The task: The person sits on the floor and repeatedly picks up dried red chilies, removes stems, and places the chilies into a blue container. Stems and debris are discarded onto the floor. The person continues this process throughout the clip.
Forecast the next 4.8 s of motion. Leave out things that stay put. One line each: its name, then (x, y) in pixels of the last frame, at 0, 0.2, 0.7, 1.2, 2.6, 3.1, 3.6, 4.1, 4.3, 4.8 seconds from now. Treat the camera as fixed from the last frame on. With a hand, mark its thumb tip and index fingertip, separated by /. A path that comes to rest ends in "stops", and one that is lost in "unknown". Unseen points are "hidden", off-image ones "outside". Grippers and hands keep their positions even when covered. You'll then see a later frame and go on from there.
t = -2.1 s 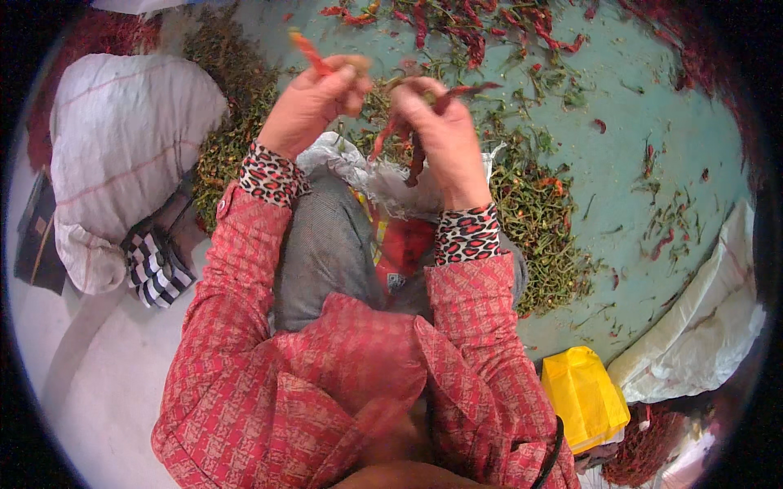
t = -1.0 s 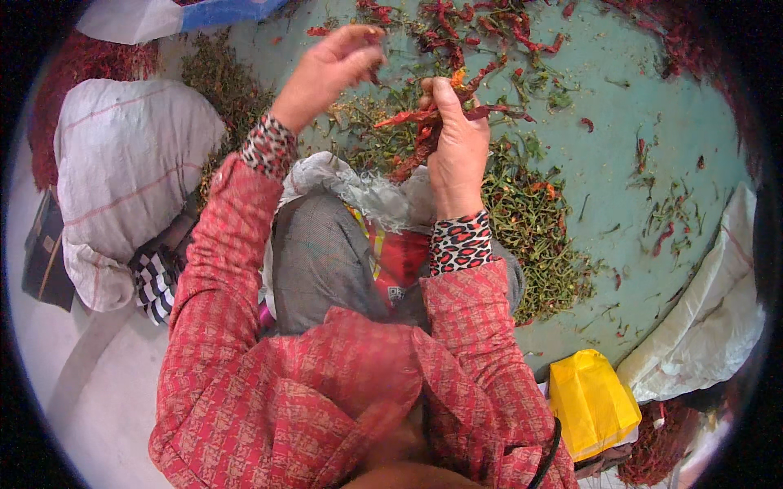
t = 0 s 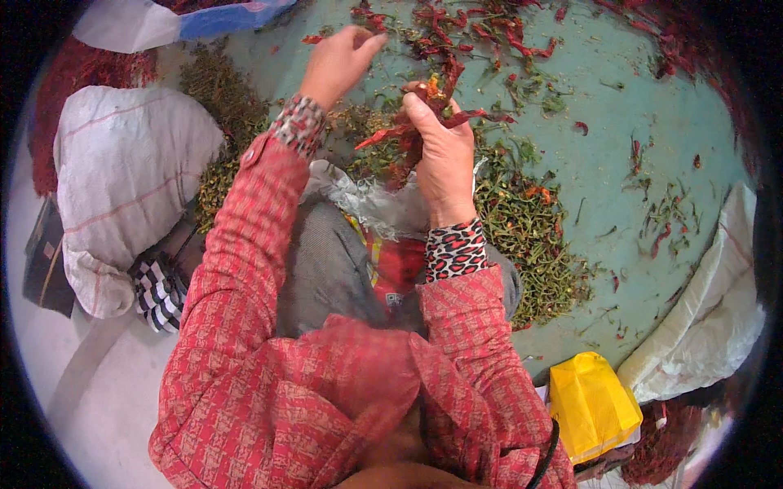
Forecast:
bunch of dried red and orange chilies: (426, 117) (431, 121) (411, 125) (409, 125) (407, 114) (405, 131) (416, 127) (427, 119) (424, 117) (436, 118)
pointed orange-red chili: (382, 136) (383, 133) (383, 166) (380, 168) (390, 165) (394, 191) (397, 166) (406, 153) (405, 154) (412, 152)
curved red chili: (313, 40) (313, 40) (313, 40) (313, 40) (313, 40) (313, 40) (320, 57) (421, 61) (407, 64) (427, 59)
yellow-orange chili: hidden hidden hidden hidden (334, 40) (334, 40) (334, 40) (334, 40) (344, 32) (365, 16)
left hand: (380, 39)/(367, 39) (385, 34)/(368, 32) (381, 128)/(384, 113) (360, 91)/(369, 92) (372, 120)/(381, 108) (351, 114)/(355, 108) (301, 59)/(305, 54) (387, 109)/(396, 107) (379, 15)/(376, 7) (362, 38)/(365, 34)
right hand: (417, 96)/(417, 87) (423, 93)/(422, 95) (391, 106)/(392, 104) (389, 112)/(391, 106) (373, 118)/(381, 110) (388, 114)/(385, 121) (401, 105)/(398, 101) (419, 97)/(417, 96) (419, 94)/(414, 96) (431, 92)/(425, 90)

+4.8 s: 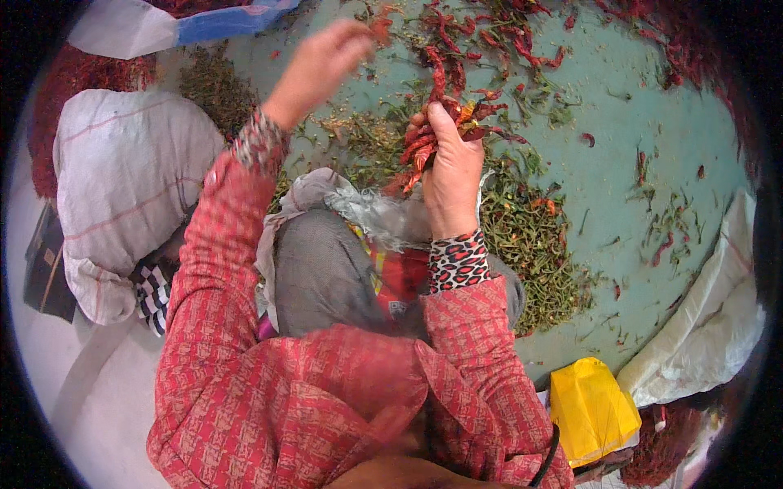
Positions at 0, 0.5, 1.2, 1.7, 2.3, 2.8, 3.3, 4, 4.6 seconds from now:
curved red chili: (437, 73) (431, 82) (410, 91) (426, 87) hidden hidden hidden hidden hidden
yellow-orange chili: (369, 22) (385, 10) (293, 103) stops
left hand: (367, 45)/(369, 41) (382, 28)/(380, 17) (400, 124)/(406, 114) (297, 54)/(294, 50) (371, 90)/(373, 88) (367, 151)/(371, 148) (351, 51)/(364, 45) (407, 84)/(408, 70) (372, 37)/(363, 31)
right hand: (438, 104)/(432, 101) (433, 108)/(435, 101) (417, 110)/(415, 102) (428, 110)/(429, 105) (455, 109)/(450, 110) outside (388, 125)/(373, 123) (447, 96)/(435, 84) (451, 97)/(432, 92)

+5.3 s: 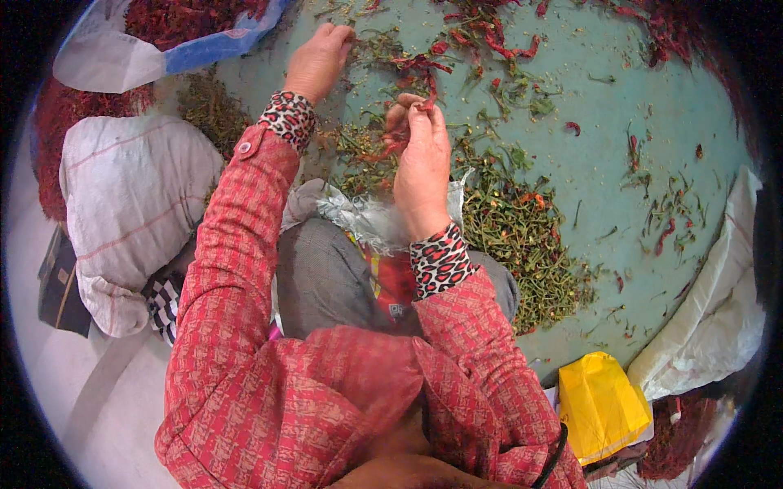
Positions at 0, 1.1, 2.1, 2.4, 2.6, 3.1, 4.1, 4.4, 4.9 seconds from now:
bunch of dried red chilies: (406, 127) (417, 132) (426, 131) (418, 126) (416, 127) (402, 119) (425, 110) (430, 130) (429, 127)
short dark red chili: hidden hidden (385, 76) (385, 76) (385, 76) (385, 76) (421, 101) hidden hidden
thin red chili: hidden hidden (388, 62) (388, 62) (368, 63) hidden hidden hidden hidden
left hand: (348, 44)/(348, 34) (343, 41)/(346, 33) (368, 80)/(372, 75) (360, 56)/(353, 52) (336, 64)/(330, 58) (368, 128)/(371, 122) (400, 121)/(401, 102) (356, 84)/(353, 70) (375, 102)/(383, 86)
right hand: (419, 102)/(405, 100) (437, 102)/(419, 99) (435, 98)/(419, 100) (434, 101)/(418, 99) (427, 101)/(414, 99) (377, 110)/(379, 112) (409, 99)/(407, 95) (444, 100)/(433, 109) (427, 97)/(421, 101)

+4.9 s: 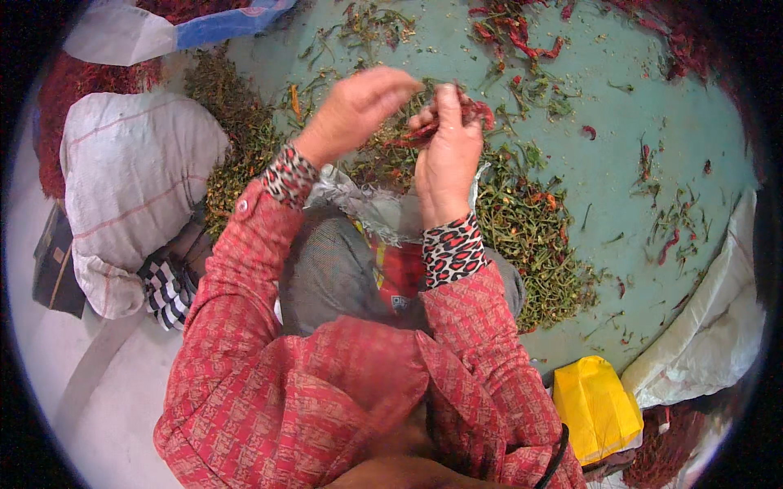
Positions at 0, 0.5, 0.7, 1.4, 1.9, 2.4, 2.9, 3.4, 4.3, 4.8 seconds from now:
bunch of dried red chilies: (450, 120) (474, 119) (480, 121) (454, 121) (449, 118) (463, 119) (450, 113) (422, 114) (431, 113) (444, 116)
yellow-orange chili: (295, 100) (295, 100) (295, 100) (271, 116) (269, 118) (268, 120) stops
small heap of green stems: (387, 149) (397, 138) (410, 158) (274, 175) (283, 162) hidden hidden hidden hidden hidden
wrinkled red chili: hidden hidden hidden hidden hidden hidden (417, 58) (400, 122) hidden hidden
long dark red chili: hidden hidden hidden hidden hidden hidden (401, 10) (401, 10) (394, 11) (468, 81)
left hand: (396, 90)/(405, 74) (363, 127)/(378, 107) (419, 132)/(439, 104) (272, 155)/(276, 138) (276, 121)/(276, 97) outside (398, 81)/(403, 76) (403, 87)/(408, 78) (370, 31)/(364, 21) (382, 66)/(387, 64)
right hand: (450, 89)/(444, 93) (496, 92)/(487, 92) (515, 92)/(498, 101) (475, 82)/(465, 90) (466, 86)/(454, 82) (477, 88)/(460, 83) (470, 86)/(455, 77) (414, 89)/(400, 90) (435, 87)/(425, 90) (436, 83)/(426, 91)

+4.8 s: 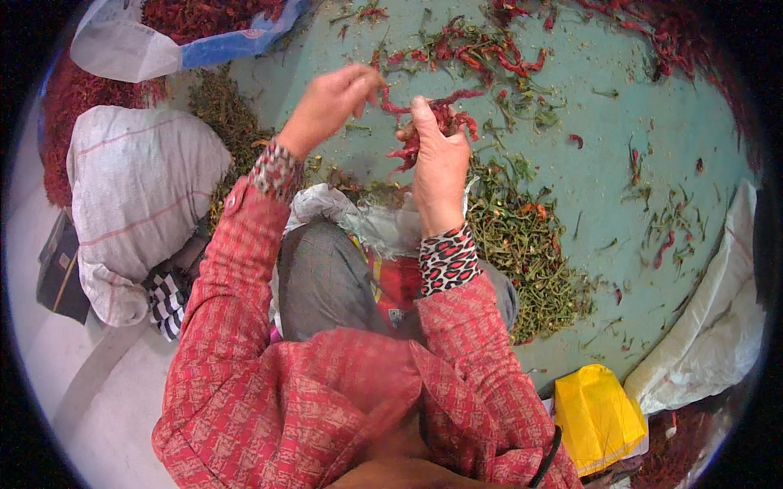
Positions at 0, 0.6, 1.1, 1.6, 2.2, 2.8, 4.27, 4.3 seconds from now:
bunch of dried red chilies: (431, 132) (434, 135) (430, 140) (435, 132) (397, 131) (420, 128) (439, 125) (437, 126)
long dark red chili: (453, 98) (449, 106) (442, 114) (470, 101) hidden hidden hidden hidden
left hand: (373, 87)/(377, 84) (394, 127)/(395, 114) (377, 134)/(376, 126) (382, 46)/(375, 39) (372, 95)/(380, 90) (355, 31)/(352, 20) (436, 50)/(426, 34) (437, 54)/(427, 39)
right hand: (422, 101)/(413, 109) (442, 99)/(427, 113) (437, 104)/(432, 111) (445, 99)/(436, 111) (376, 120)/(376, 122) (423, 102)/(417, 95) (440, 99)/(437, 101) (438, 99)/(435, 102)

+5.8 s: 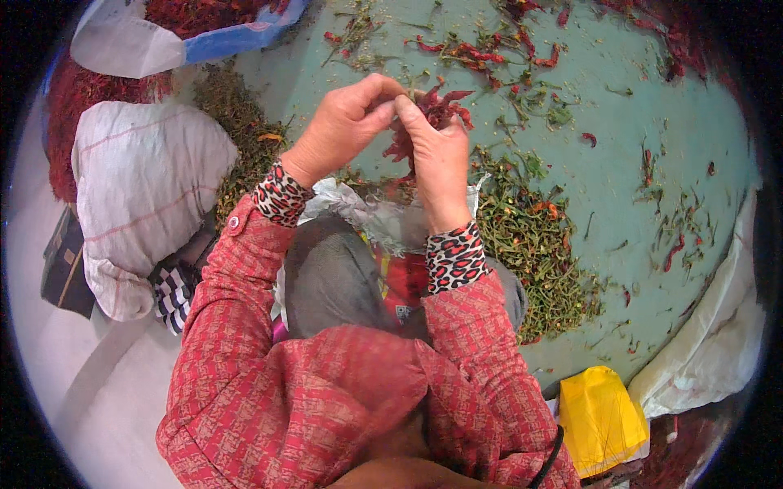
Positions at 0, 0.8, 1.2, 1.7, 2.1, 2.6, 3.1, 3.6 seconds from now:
bunch of dried red chilies: (426, 120) (420, 123) (420, 126) (414, 125) (395, 132) stops
left hand: (392, 106)/(397, 98) (397, 109)/(395, 97) (341, 50)/(337, 42) (401, 95)/(414, 91) (341, 99)/(354, 101) (288, 93)/(308, 86) (352, 60)/(343, 51) (363, 99)/(373, 92)
right hand: (408, 100)/(403, 101) (414, 100)/(407, 97) (416, 100)/(409, 102) (398, 109)/(393, 112) (364, 122)/(362, 131) (373, 120)/(370, 113) (391, 107)/(382, 106) (387, 106)/(377, 109)

